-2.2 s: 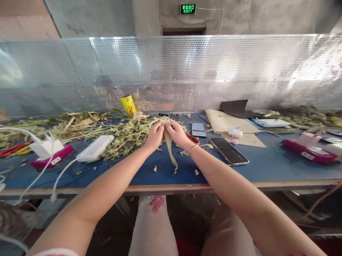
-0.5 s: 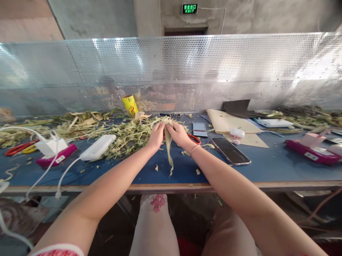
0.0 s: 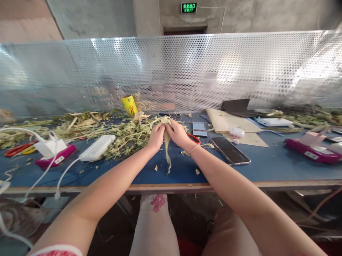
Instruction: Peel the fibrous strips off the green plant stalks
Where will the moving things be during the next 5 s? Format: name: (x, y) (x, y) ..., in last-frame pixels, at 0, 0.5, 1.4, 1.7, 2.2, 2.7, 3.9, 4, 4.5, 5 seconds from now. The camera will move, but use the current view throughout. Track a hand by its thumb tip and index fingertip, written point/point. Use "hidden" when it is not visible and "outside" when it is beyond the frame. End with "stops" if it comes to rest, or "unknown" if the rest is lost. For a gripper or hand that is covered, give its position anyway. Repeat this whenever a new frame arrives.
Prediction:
right hand: (166, 125)/(169, 128) (166, 126)/(168, 130) (166, 127)/(170, 130) (167, 128)/(170, 132) (166, 127)/(166, 129) (167, 125)/(167, 127) (163, 127)/(167, 129) (163, 128)/(167, 129) (164, 132)/(169, 132) (166, 131)/(169, 131)

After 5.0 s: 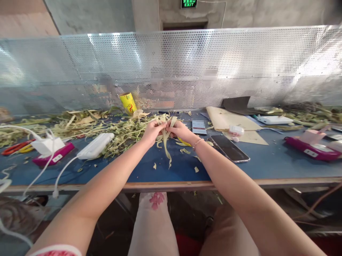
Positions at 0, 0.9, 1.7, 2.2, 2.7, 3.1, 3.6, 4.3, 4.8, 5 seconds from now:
pale green fibrous plant stalk: (165, 136) (166, 135) (167, 136) (168, 136) (168, 136) (169, 136) (169, 136) (168, 136) (170, 134) (174, 132)
left hand: (169, 123)/(165, 125) (167, 124)/(166, 127) (170, 125)/(169, 127) (170, 125)/(169, 128) (170, 125)/(170, 128) (171, 124)/(170, 128) (170, 125)/(172, 128) (169, 127)/(168, 130) (172, 130)/(171, 130) (173, 133)/(171, 131)
right hand: (165, 129)/(168, 129) (167, 127)/(168, 129) (168, 126)/(170, 127) (167, 122)/(170, 124) (167, 122)/(169, 123) (167, 122)/(169, 123) (167, 123)/(169, 124) (168, 124)/(170, 125) (172, 120)/(173, 123) (176, 118)/(176, 120)

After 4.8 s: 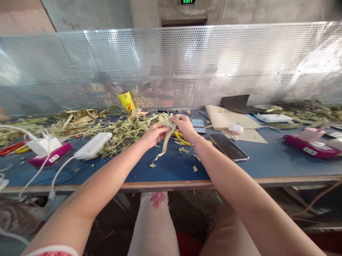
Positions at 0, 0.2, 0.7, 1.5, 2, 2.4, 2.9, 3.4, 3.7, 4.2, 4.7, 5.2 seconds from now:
pale green fibrous plant stalk: (169, 133) (172, 131) (170, 129) (166, 128) (164, 127) (167, 127) (166, 129) stops
left hand: (170, 129)/(169, 129) (171, 132)/(170, 130) (168, 128)/(166, 127) (165, 121)/(164, 126) (164, 119)/(162, 125) (166, 120)/(165, 127) (166, 120)/(162, 128) stops
right hand: (171, 119)/(172, 121) (174, 117)/(175, 119) (168, 120)/(170, 123) (166, 120)/(166, 123) (166, 118)/(167, 121) (164, 119)/(166, 124) (163, 120)/(164, 123) (164, 121)/(163, 124) (165, 120)/(164, 123) (164, 120)/(164, 125) stops

